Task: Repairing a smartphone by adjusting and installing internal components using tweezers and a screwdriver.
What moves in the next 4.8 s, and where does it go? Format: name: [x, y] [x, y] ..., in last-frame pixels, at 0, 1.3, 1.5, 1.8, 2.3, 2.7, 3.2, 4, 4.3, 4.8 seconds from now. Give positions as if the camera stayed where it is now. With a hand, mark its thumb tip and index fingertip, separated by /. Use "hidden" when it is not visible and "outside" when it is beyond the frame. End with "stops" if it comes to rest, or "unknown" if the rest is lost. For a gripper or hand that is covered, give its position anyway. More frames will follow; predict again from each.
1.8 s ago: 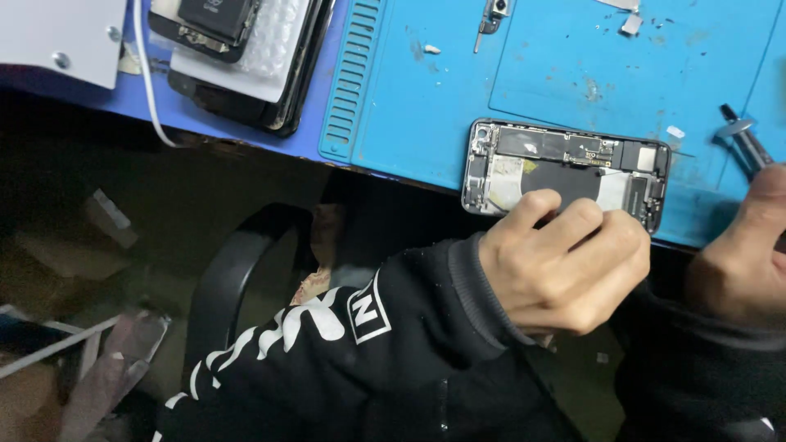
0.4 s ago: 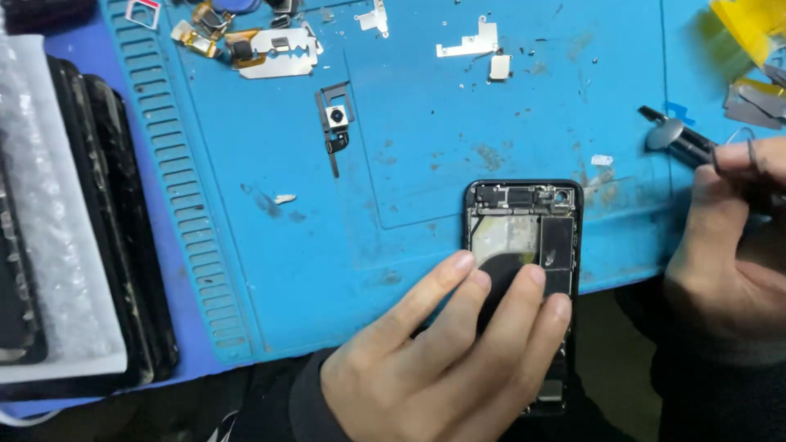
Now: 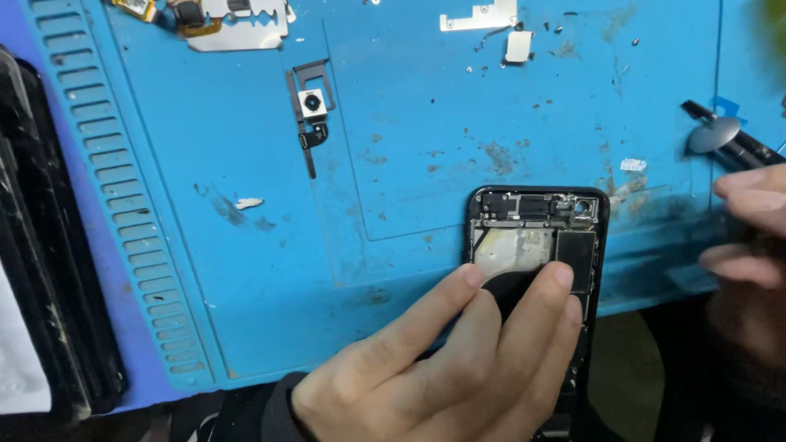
opened black smartphone: [531, 313] [547, 321] [550, 319] [552, 319] [551, 319] [551, 321] [548, 321] [542, 341] [534, 364] [538, 405]
black curved-tip tweezers: hidden [666, 203] [668, 201] [669, 201] [670, 203] [669, 203] [682, 208] [704, 215] [774, 267] hidden
left hand: [526, 332]/[564, 306] [566, 320]/[538, 317] [565, 323]/[538, 325] [556, 322]/[544, 324] [556, 323]/[543, 326] [559, 333]/[538, 332] [562, 335]/[560, 303] [538, 346]/[554, 299] [522, 390]/[517, 371] [449, 437]/[472, 419]
right hand: [744, 204]/[728, 202] [665, 211]/[660, 222] [675, 205]/[668, 215] [665, 194]/[658, 209] [675, 196]/[661, 205] [675, 197]/[670, 200] [681, 191]/[650, 224] [709, 206]/[696, 192] [704, 223]/[716, 189] [718, 222]/[732, 193]

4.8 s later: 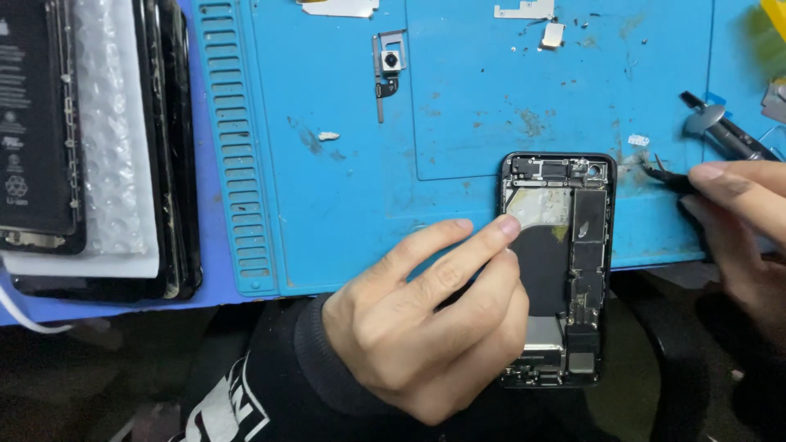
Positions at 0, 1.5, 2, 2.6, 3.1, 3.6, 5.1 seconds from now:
opened black smartphone: [555, 270] [556, 274] [550, 257] [530, 260] stops
black curved-tip tweezers: [698, 187] [672, 175] stops
gray precision screwdriver with silver cap: [745, 144] hidden [740, 188] [688, 187] [676, 186] [672, 186] [671, 182]
left hand: [488, 302]/[506, 288] [483, 297]/[519, 268] [479, 293]/[500, 285] [470, 312]/[463, 312] [467, 324]/[462, 310] stops

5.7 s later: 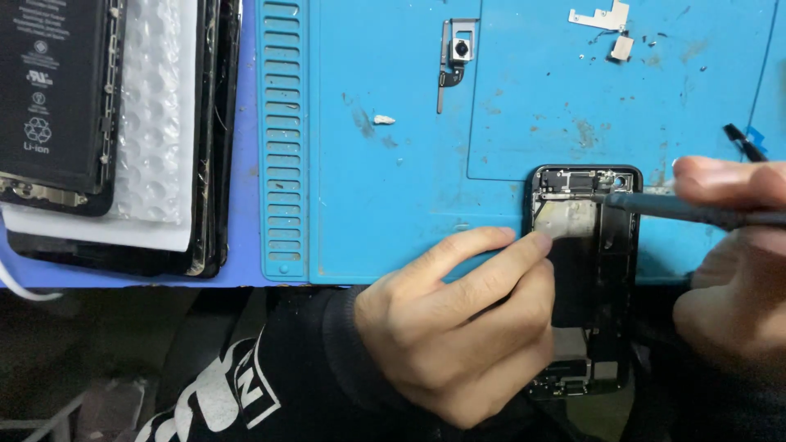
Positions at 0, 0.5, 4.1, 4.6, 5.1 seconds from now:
gray precision screwdriver with silver cap: [706, 214] [716, 199] [734, 291] [673, 269] [673, 260]
right hand: [691, 224]/[743, 178] [696, 260]/[718, 178] [625, 225]/[623, 174] [589, 214]/[595, 186] [595, 210]/[606, 176]

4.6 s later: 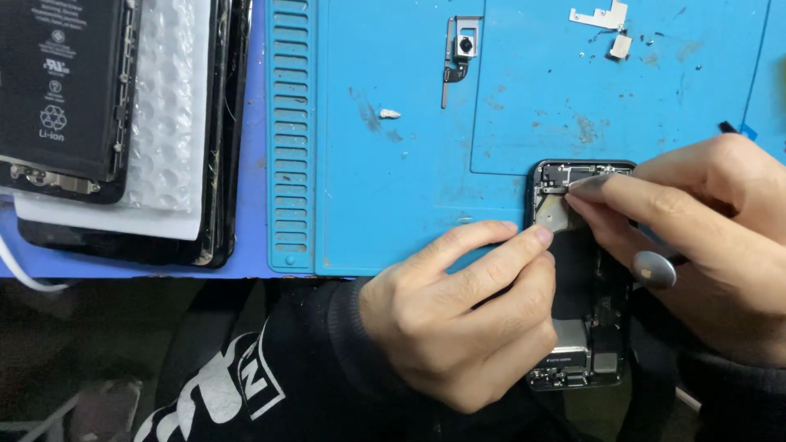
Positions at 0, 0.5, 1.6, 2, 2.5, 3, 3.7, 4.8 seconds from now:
gray precision screwdriver with silver cap: [669, 264] [669, 256] [763, 264] [745, 203] [673, 139] [693, 137] [713, 137] [689, 262]
left hand: [514, 323]/[509, 303] [513, 321]/[508, 302] [532, 322]/[543, 292] [519, 317]/[541, 285] [513, 336]/[525, 303] [506, 331]/[524, 295] [506, 328]/[526, 291] [504, 315]/[520, 288]
right hand: [587, 212]/[593, 184] [593, 208]/[604, 174] [676, 201]/[677, 184] [660, 152]/[672, 137] [611, 107]/[621, 90] [640, 108]/[647, 92] [651, 115]/[646, 106] [610, 211]/[609, 176]

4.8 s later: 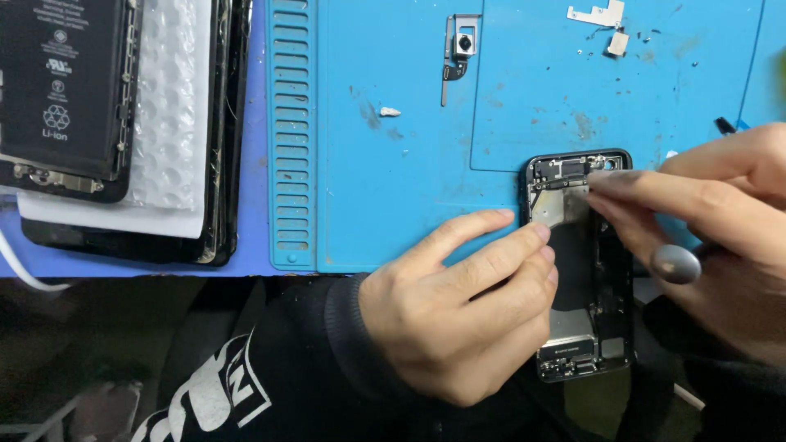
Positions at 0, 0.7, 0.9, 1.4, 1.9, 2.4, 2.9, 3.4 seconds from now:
gray precision screwdriver with silver cap: [694, 257] [658, 235] [675, 245] [740, 184] [711, 165] [750, 185] [696, 185] [699, 190]
thin silver metal bracket strip: [570, 184] [568, 187] [568, 188] [646, 116] [641, 95] [629, 100] stops
left hand: [511, 312]/[526, 284] [516, 326]/[522, 298] [517, 330]/[524, 301] [517, 324]/[538, 292] [518, 322]/[531, 291] [517, 323]/[535, 295] [519, 315]/[538, 286] [517, 316]/[532, 286]
right hand: [613, 207]/[612, 172] [585, 194]/[594, 168] [599, 202]/[618, 172] [651, 143]/[672, 127] [667, 148]/[668, 124] [681, 148]/[674, 115] [664, 157]/[641, 115] [650, 152]/[639, 118]

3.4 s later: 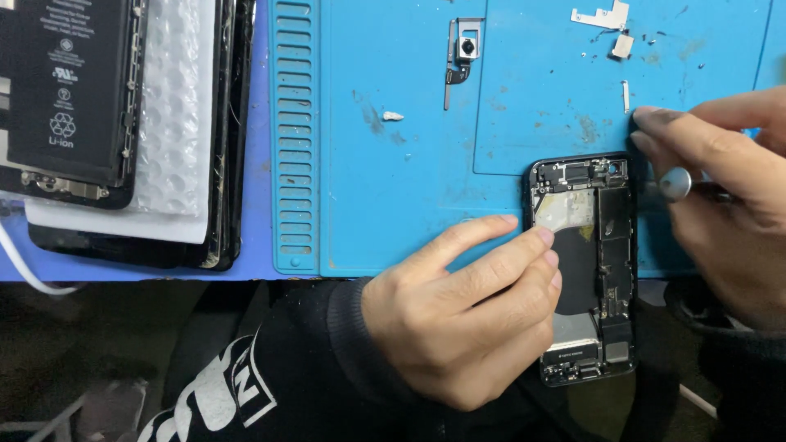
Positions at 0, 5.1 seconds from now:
opened black smartphone: [583, 269] [584, 286]
left hand: [517, 315]/[533, 285] [507, 293]/[548, 292]

